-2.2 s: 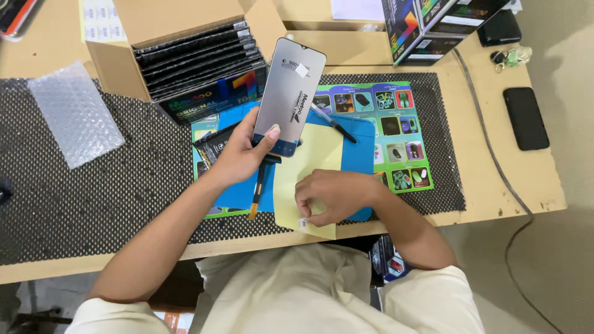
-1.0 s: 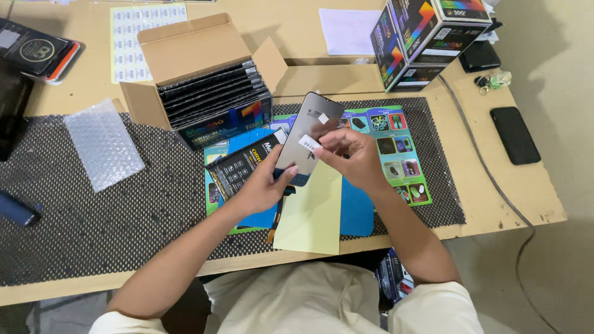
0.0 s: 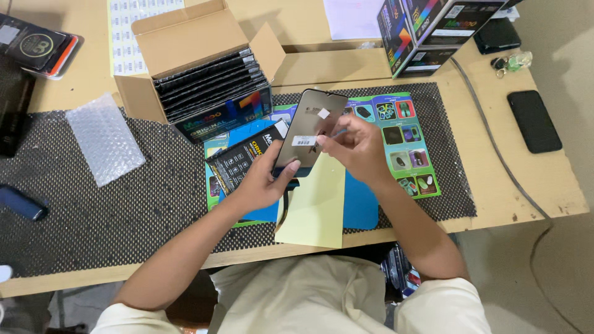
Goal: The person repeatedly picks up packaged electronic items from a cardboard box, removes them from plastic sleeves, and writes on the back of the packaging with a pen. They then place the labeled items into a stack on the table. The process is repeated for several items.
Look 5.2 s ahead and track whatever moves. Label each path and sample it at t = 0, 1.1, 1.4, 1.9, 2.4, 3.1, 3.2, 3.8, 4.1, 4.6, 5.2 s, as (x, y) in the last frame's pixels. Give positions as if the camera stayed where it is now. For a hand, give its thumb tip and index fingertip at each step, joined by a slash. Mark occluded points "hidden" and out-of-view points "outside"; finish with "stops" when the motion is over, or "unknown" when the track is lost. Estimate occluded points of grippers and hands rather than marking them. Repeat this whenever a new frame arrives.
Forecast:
phone screen with flex cable: (310, 132) (271, 130) (281, 144) (289, 147) (290, 148) (291, 148) (291, 148) (290, 146) (289, 146) (294, 150) (329, 126)
small white label sticker: (304, 141) (271, 135) (282, 144) (290, 148) (290, 149) (292, 149) (292, 149) (291, 148) (290, 147) (293, 151) (328, 128)
clear pen with black grip: hidden (339, 108) (353, 143) (336, 144) (334, 142) (335, 142) (334, 143) (330, 143) (327, 145) (338, 113) (342, 133)
black printed packaging sleeve: (243, 159) (243, 159) (243, 159) (243, 159) (243, 159) (243, 159) (243, 159) (243, 159) (243, 159) (243, 159) (264, 151)
left hand: (296, 164)/(299, 154) (273, 135)/(275, 126) (276, 144)/(281, 137) (284, 152)/(286, 141) (287, 152)/(287, 139) (288, 151)/(289, 140) (287, 151)/(288, 140) (289, 150)/(289, 137) (288, 150)/(289, 136) (289, 150)/(294, 136) (286, 144)/(283, 130)
right hand: (319, 138)/(329, 136) (334, 128)/(349, 125) (328, 139)/(327, 140) (300, 139)/(311, 143) (301, 138)/(312, 146) (304, 137)/(315, 145) (304, 136)/(316, 145) (306, 136)/(316, 145) (305, 136)/(316, 146) (331, 126)/(347, 114) (352, 103)/(350, 86)

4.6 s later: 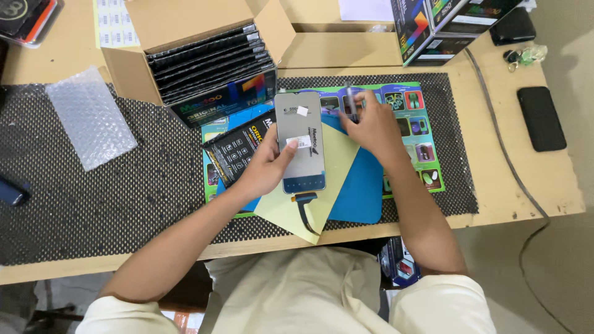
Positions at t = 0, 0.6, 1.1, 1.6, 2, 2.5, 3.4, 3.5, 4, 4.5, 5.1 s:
phone screen with flex cable: (300, 141) (336, 116) (347, 80) (348, 80) (338, 86) (302, 111) hidden hidden hidden hidden hidden
small white label sticker: (299, 142) (334, 118) (347, 79) (348, 81) (337, 86) hidden hidden hidden hidden hidden hidden
clear pen with black grip: (351, 104) (341, 119) stops
black printed packaging sleeve: (239, 148) (271, 143) (267, 144) (266, 143) (266, 138) (264, 136) (209, 32) (214, 29) (213, 48) (218, 66) hidden
left hand: (295, 141)/(300, 126) (292, 134)/(289, 119) (284, 145)/(271, 117) (283, 137)/(278, 97) (290, 162)/(273, 90) (295, 159)/(279, 97) (197, 42)/(172, 28) (195, 32)/(176, 18) (205, 51)/(194, 39) (214, 72)/(214, 77) (219, 85)/(209, 75)
right hand: (337, 116)/(354, 103) (362, 92)/(360, 73) (383, 82)/(398, 66) (385, 82)/(402, 61) (376, 86)/(389, 67) (307, 133)/(308, 107) (346, 109)/(326, 109) (349, 108)/(326, 109) (343, 109)/(321, 112) (329, 111)/(311, 119) (328, 114)/(313, 122)

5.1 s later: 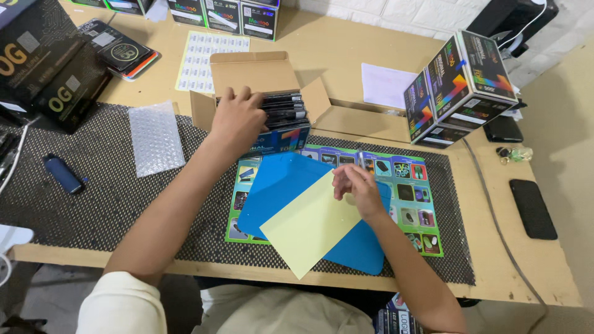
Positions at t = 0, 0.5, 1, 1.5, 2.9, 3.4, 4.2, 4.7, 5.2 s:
Meetoo cardboard product box: (264, 123) (264, 123) (259, 122) (277, 140) (318, 161) stops
left hand: (264, 129)/(258, 120) (273, 151)/(266, 114) (237, 148)/(215, 108) (245, 163)/(236, 126) (296, 178)/(297, 149) (329, 208)/(328, 178) (340, 223)/(328, 180) (338, 216)/(323, 180) (339, 218)/(328, 184)
right hand: (347, 167)/(333, 172) (347, 168)/(335, 173) (351, 164)/(339, 168) (358, 161)/(353, 148) (363, 172)/(356, 156) (368, 169)/(364, 153) (369, 168)/(362, 156) (369, 169)/(364, 156) (365, 171)/(362, 161)

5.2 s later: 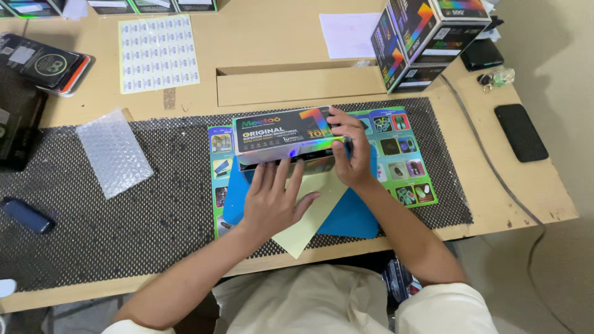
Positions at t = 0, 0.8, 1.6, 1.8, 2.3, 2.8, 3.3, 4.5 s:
Meetoo cardboard product box: (288, 137) (267, 140) (291, 136) (371, 74) outside outside (437, 15) (437, 15)
yellow sticker backing sheet: (302, 202) (302, 202) (302, 202) (302, 202) (302, 202) (302, 202) (292, 190) (346, 91)
left hand: (321, 196)/(302, 163) (265, 158)/(256, 157) (257, 166)/(226, 108) (248, 145)/(213, 110) (249, 148)/(239, 127) (255, 154)/(250, 144) (290, 203)/(289, 166) (257, 162)/(251, 158)
right hand: (336, 142)/(332, 131) (324, 147)/(330, 144) (317, 171)/(329, 123) (354, 138)/(409, 103) outside outside (306, 159)/(302, 135) (377, 103)/(391, 99)

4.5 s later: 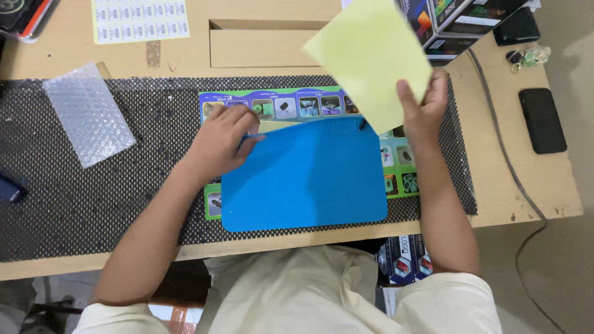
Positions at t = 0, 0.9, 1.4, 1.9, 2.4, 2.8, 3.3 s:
clear pen with black grip: (363, 123) (363, 123) (363, 123) (375, 126) (392, 109) (388, 101) (388, 101)
yellow sticker backing sheet: (371, 63) (321, 98) (292, 165) (297, 161) hidden hidden hidden
blue silicone work mat: (303, 174) (290, 223) (292, 233) (292, 217) (287, 182) (288, 168) (287, 170)
left hand: (260, 138)/(253, 134) (251, 241)/(241, 241) (262, 260)/(250, 259) (269, 208)/(262, 209) (251, 131)/(242, 130) (234, 122)/(227, 118) (282, 178)/(277, 150)
right hand: (402, 78)/(417, 74) (345, 111)/(363, 98) (314, 155)/(321, 137) (350, 117)/(361, 107) (372, 106)/(373, 97) (351, 117)/(350, 106) (336, 155)/(345, 154)

